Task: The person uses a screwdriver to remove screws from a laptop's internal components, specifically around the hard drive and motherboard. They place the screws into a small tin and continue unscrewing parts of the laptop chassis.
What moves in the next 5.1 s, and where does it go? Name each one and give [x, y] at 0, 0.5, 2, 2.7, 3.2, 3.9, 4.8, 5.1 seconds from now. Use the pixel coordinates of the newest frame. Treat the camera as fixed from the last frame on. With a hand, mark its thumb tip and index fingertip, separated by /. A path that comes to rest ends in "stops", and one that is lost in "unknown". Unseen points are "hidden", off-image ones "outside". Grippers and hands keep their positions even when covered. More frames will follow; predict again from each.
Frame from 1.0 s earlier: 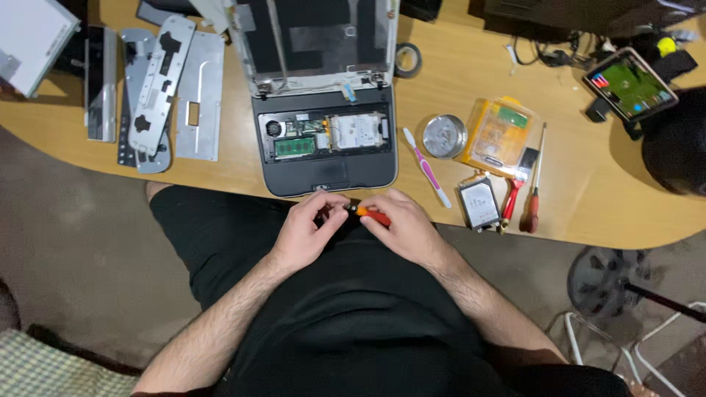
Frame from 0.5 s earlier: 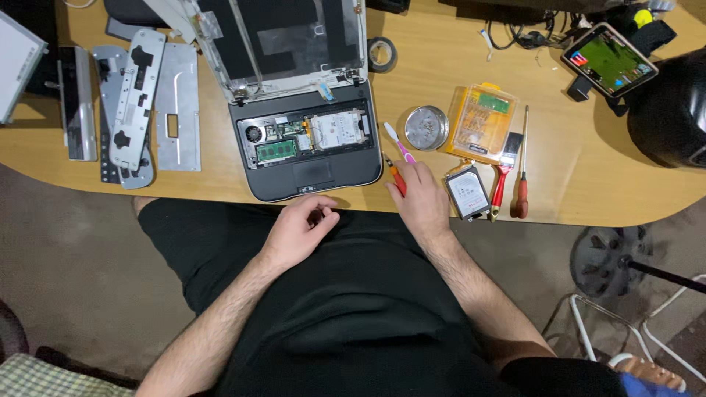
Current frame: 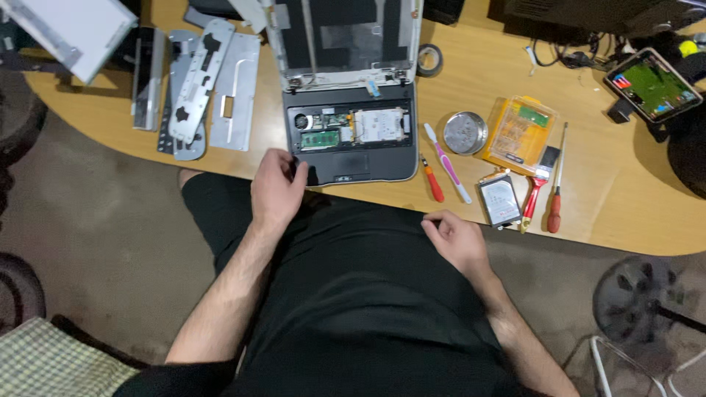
partly disassembled laptop: [350, 95] [338, 91] [339, 134] [337, 127] stops
red-handled paintbrush: [536, 187] [536, 187] [536, 187] [536, 187] [542, 183] [475, 180] [397, 152] [396, 151]
display cable with blue-tabbed connector: [373, 87] [373, 87] [373, 87] [355, 124] [352, 129] [359, 137] stops
left hand: [305, 165]/[290, 162] [305, 172]/[291, 164] [309, 188]/[299, 181] [355, 122]/[359, 123] [345, 127]/[352, 126] [363, 140]/[361, 140] stops
right hand: [425, 224]/[426, 221] [402, 176]/[413, 163] [399, 198]/[412, 167] [527, 199]/[535, 203] [532, 202]/[543, 203] [489, 187]/[514, 179] [394, 168]/[415, 173] [391, 164]/[411, 166]

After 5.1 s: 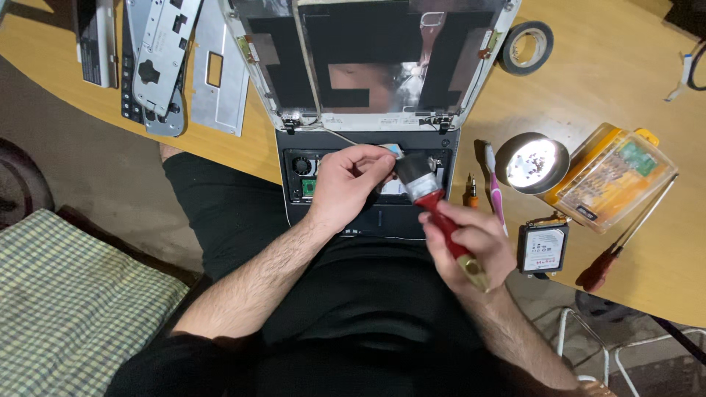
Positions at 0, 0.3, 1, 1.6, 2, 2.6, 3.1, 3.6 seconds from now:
red-handled paintbrush: [439, 215] [441, 210] [462, 215] [483, 176] [490, 156] [466, 145] [455, 153] [448, 159]
display cable with blue-tabbed connector: [392, 150] [392, 150] [390, 151] [390, 145] [383, 137] [387, 149] stops
left hand: [390, 159]/[394, 155] [390, 161]/[394, 156] [385, 162]/[392, 158] [384, 155]/[388, 152] [378, 147]/[383, 142] [384, 153]/[386, 161] stops
right hand: [427, 221]/[454, 236] [431, 218]/[460, 231] [468, 218]/[496, 226] [509, 172]/[517, 161] [514, 144]/[539, 132] [469, 141]/[485, 120] [446, 153]/[432, 141] [440, 167]/[427, 140]

